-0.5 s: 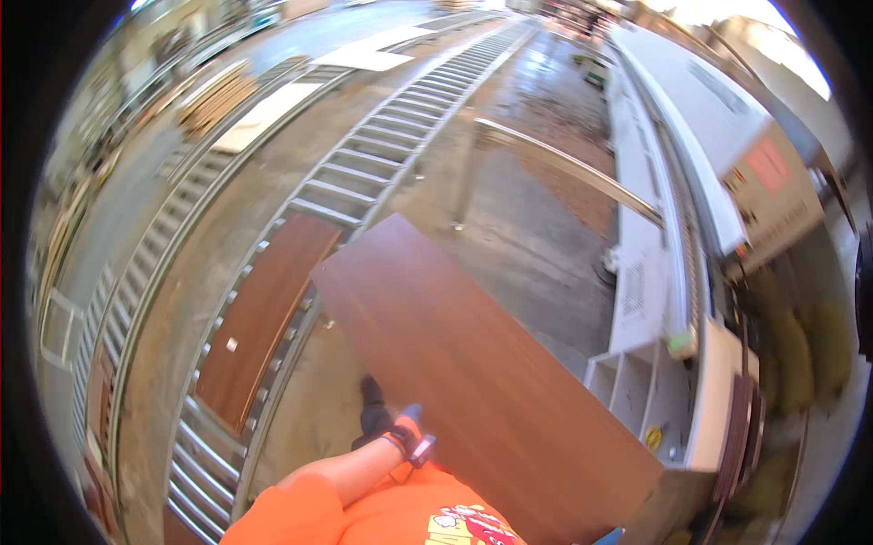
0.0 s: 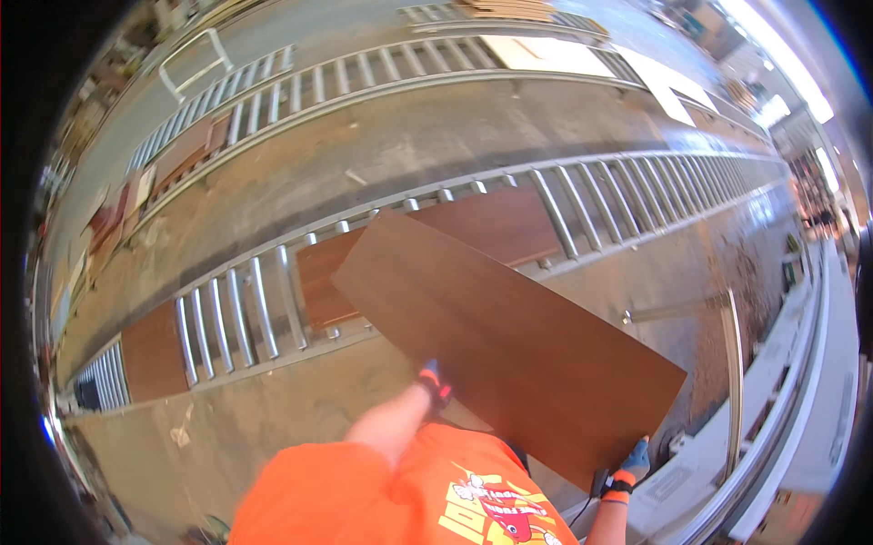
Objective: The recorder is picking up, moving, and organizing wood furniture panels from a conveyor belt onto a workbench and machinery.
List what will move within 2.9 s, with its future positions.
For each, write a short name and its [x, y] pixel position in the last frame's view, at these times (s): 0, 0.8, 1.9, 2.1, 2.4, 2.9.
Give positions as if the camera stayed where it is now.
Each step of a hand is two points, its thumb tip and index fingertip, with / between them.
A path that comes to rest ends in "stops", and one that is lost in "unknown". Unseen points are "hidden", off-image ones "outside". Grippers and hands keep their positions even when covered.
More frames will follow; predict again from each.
brown wood panel: [505, 341] [473, 210] [502, 195] stops
left hand: [437, 360]/[451, 369] [423, 323]/[429, 328] [534, 203]/[532, 214] [590, 209]/[588, 220] [678, 288]/[669, 299] [592, 435]/[592, 436]
right hand: [648, 435]/[635, 437] [572, 213]/[571, 227] [612, 298]/[605, 303] [603, 372]/[596, 373] [542, 459]/[538, 456] [463, 509]/[457, 506]

